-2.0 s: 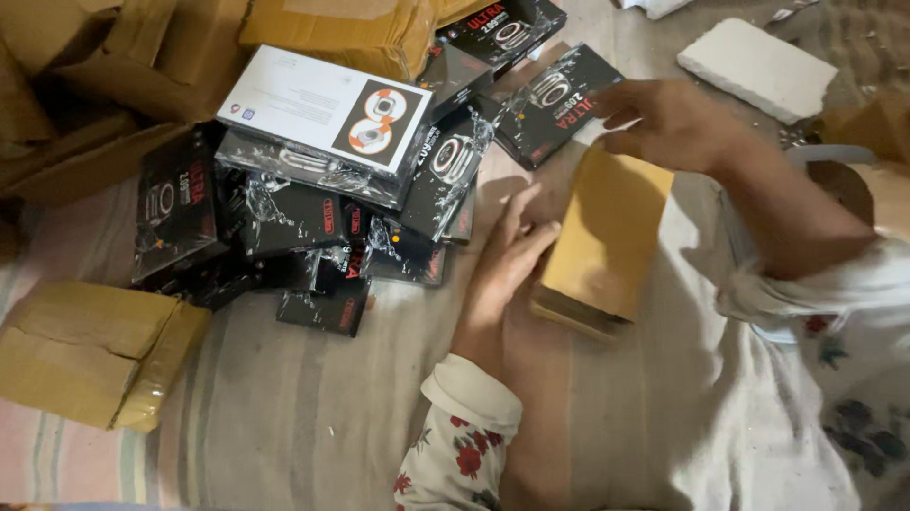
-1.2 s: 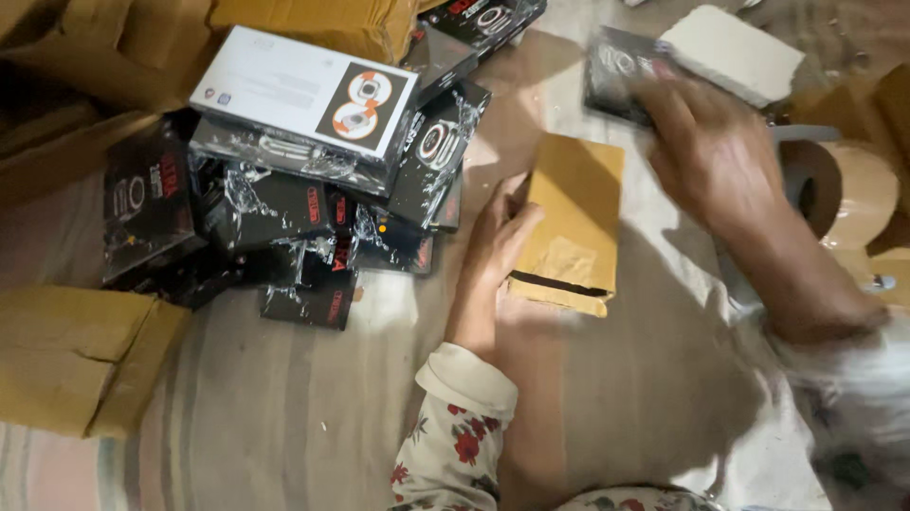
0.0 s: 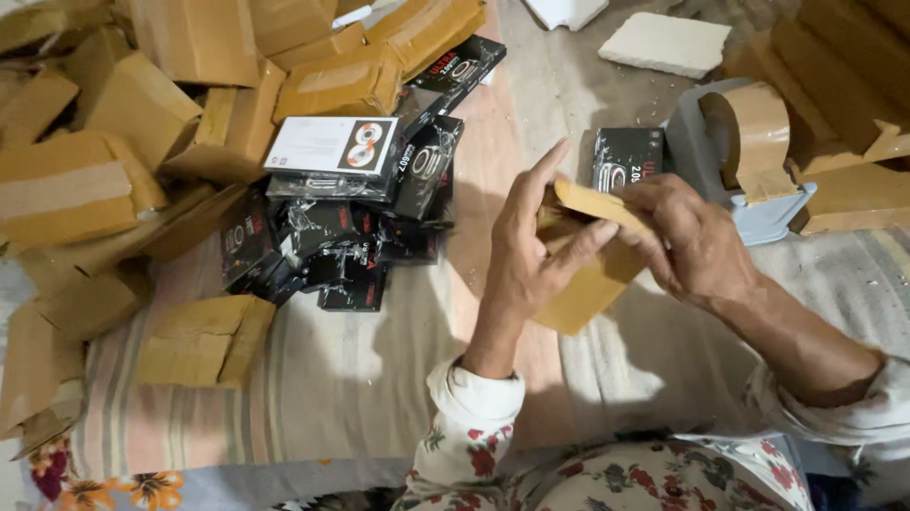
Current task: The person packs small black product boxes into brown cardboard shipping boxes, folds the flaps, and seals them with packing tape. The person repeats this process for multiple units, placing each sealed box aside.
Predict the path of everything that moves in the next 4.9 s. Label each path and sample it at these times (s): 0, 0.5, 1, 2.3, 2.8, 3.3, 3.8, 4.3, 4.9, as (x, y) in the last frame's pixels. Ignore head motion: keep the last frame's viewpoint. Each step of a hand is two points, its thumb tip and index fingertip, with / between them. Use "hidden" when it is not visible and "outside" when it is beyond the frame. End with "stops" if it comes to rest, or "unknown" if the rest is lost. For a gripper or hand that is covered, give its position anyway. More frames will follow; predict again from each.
brown cardboard shipping box: (583, 258) (587, 253) (565, 268) (558, 259) (553, 252) (571, 244) (568, 250) (569, 248) (601, 217)
black smartwatch product box: (628, 159) (628, 159) (629, 170) (685, 126) (552, 229) (588, 225) hidden hidden hidden
left hand: (612, 231)/(558, 146) (572, 249)/(559, 206) (509, 295)/(531, 243) (490, 227)/(510, 253) (474, 225)/(508, 197) (519, 218)/(511, 198) (536, 232)/(539, 202) (545, 246)/(545, 226) (625, 263)/(639, 161)
right hand: (624, 230)/(629, 190) (604, 177)/(592, 205) (598, 209)/(620, 165) (747, 101)/outside (600, 258)/(604, 204) (659, 217)/(670, 182) (632, 226)/(625, 206) (628, 237)/(617, 221) (667, 227)/(680, 210)

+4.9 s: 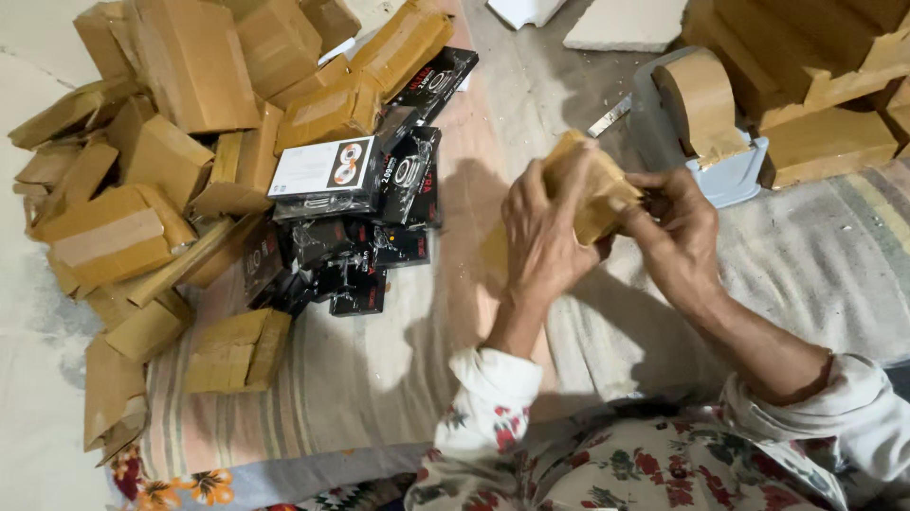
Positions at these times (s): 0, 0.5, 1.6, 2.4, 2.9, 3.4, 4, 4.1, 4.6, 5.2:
brown cardboard shipping box: (572, 206) (538, 218) (526, 217) stops
strip of brown packing tape: hidden hidden hidden (709, 191) (717, 200) (714, 202) (699, 199) (705, 190) (596, 239) (525, 246)
left hand: (593, 245)/(580, 151) (600, 238)/(591, 173) (673, 99)/(667, 110) (676, 131)/(673, 131) (691, 138)/(687, 141) (714, 189)/(693, 222) (721, 190)/(702, 200) (722, 188)/(707, 199) (600, 238)/(597, 222) (510, 242)/(521, 229)
right hand: (617, 207)/(629, 190) (687, 249)/(683, 248) (714, 139)/(749, 89) (725, 201)/(741, 181) (731, 206)/(738, 196) (729, 207)/(739, 215) (712, 204)/(720, 212) (715, 210)/(720, 215) (701, 256)/(694, 245) (602, 238)/(583, 238)

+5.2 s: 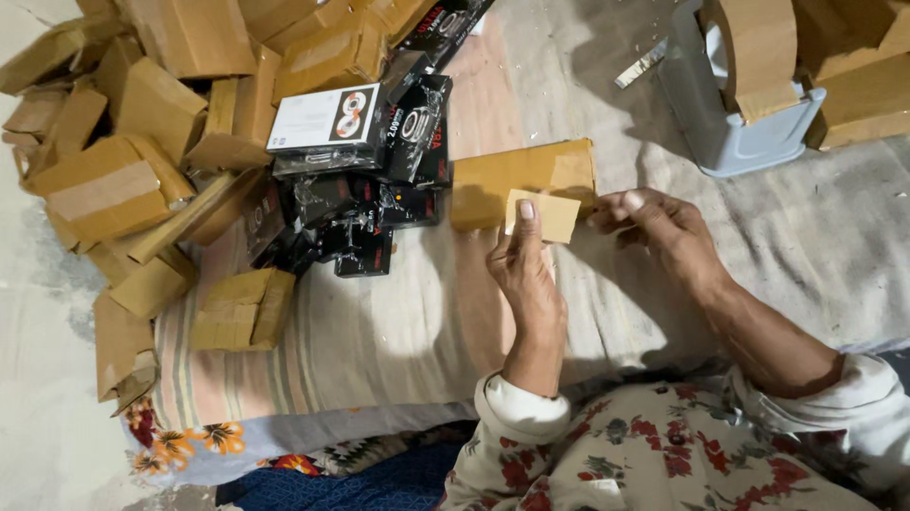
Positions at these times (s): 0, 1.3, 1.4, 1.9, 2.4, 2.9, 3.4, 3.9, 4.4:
brown cardboard shipping box: (520, 182) (521, 192) (519, 191) (517, 191) (521, 193) (527, 193) (608, 257) (642, 351) (649, 370)
strip of brown packing tape: (542, 216) (592, 166) (589, 169) (581, 175) (592, 177) (602, 180) (627, 167) (626, 258) hidden
left hand: (526, 212)/(538, 196) (570, 228)/(524, 149) (571, 228)/(523, 148) (571, 231)/(522, 139) (580, 158)/(535, 158) (582, 181)/(535, 155) (562, 181)/(561, 197) (604, 272)/(586, 264) (694, 365)/(615, 261)
right hand: (627, 206)/(606, 206) (602, 161)/(611, 162) (601, 164)/(609, 165) (599, 170)/(607, 172) (600, 174)/(615, 178) (641, 168)/(651, 138) (630, 242)/(669, 167) (653, 288)/(658, 255) (667, 264)/(659, 236)

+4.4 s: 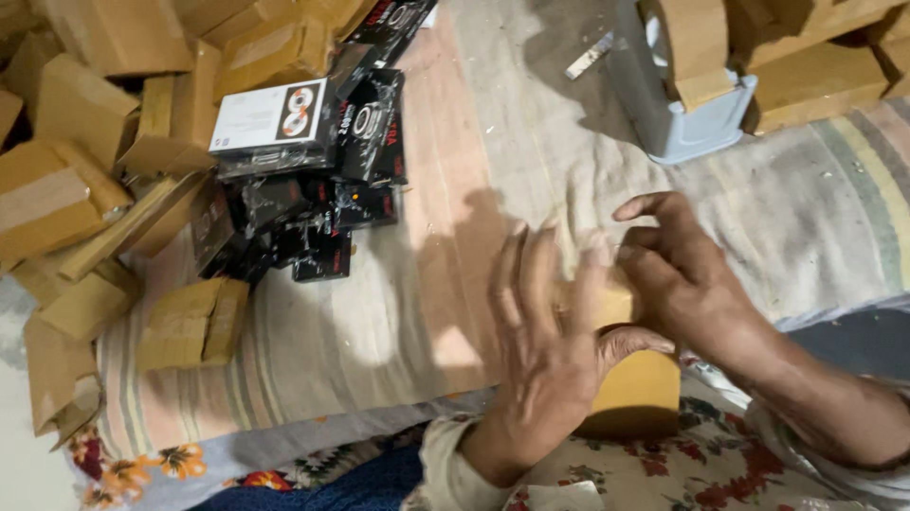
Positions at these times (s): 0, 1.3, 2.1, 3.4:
brown cardboard shipping box: (620, 355) (538, 176) (543, 181) (544, 184)
left hand: (661, 347)/(582, 247) (487, 154)/(468, 160) (516, 145)/(486, 134) (530, 162)/(514, 158)
right hand: (634, 250)/(625, 223) (583, 128)/(604, 105) (564, 148)/(578, 126) (539, 160)/(569, 140)

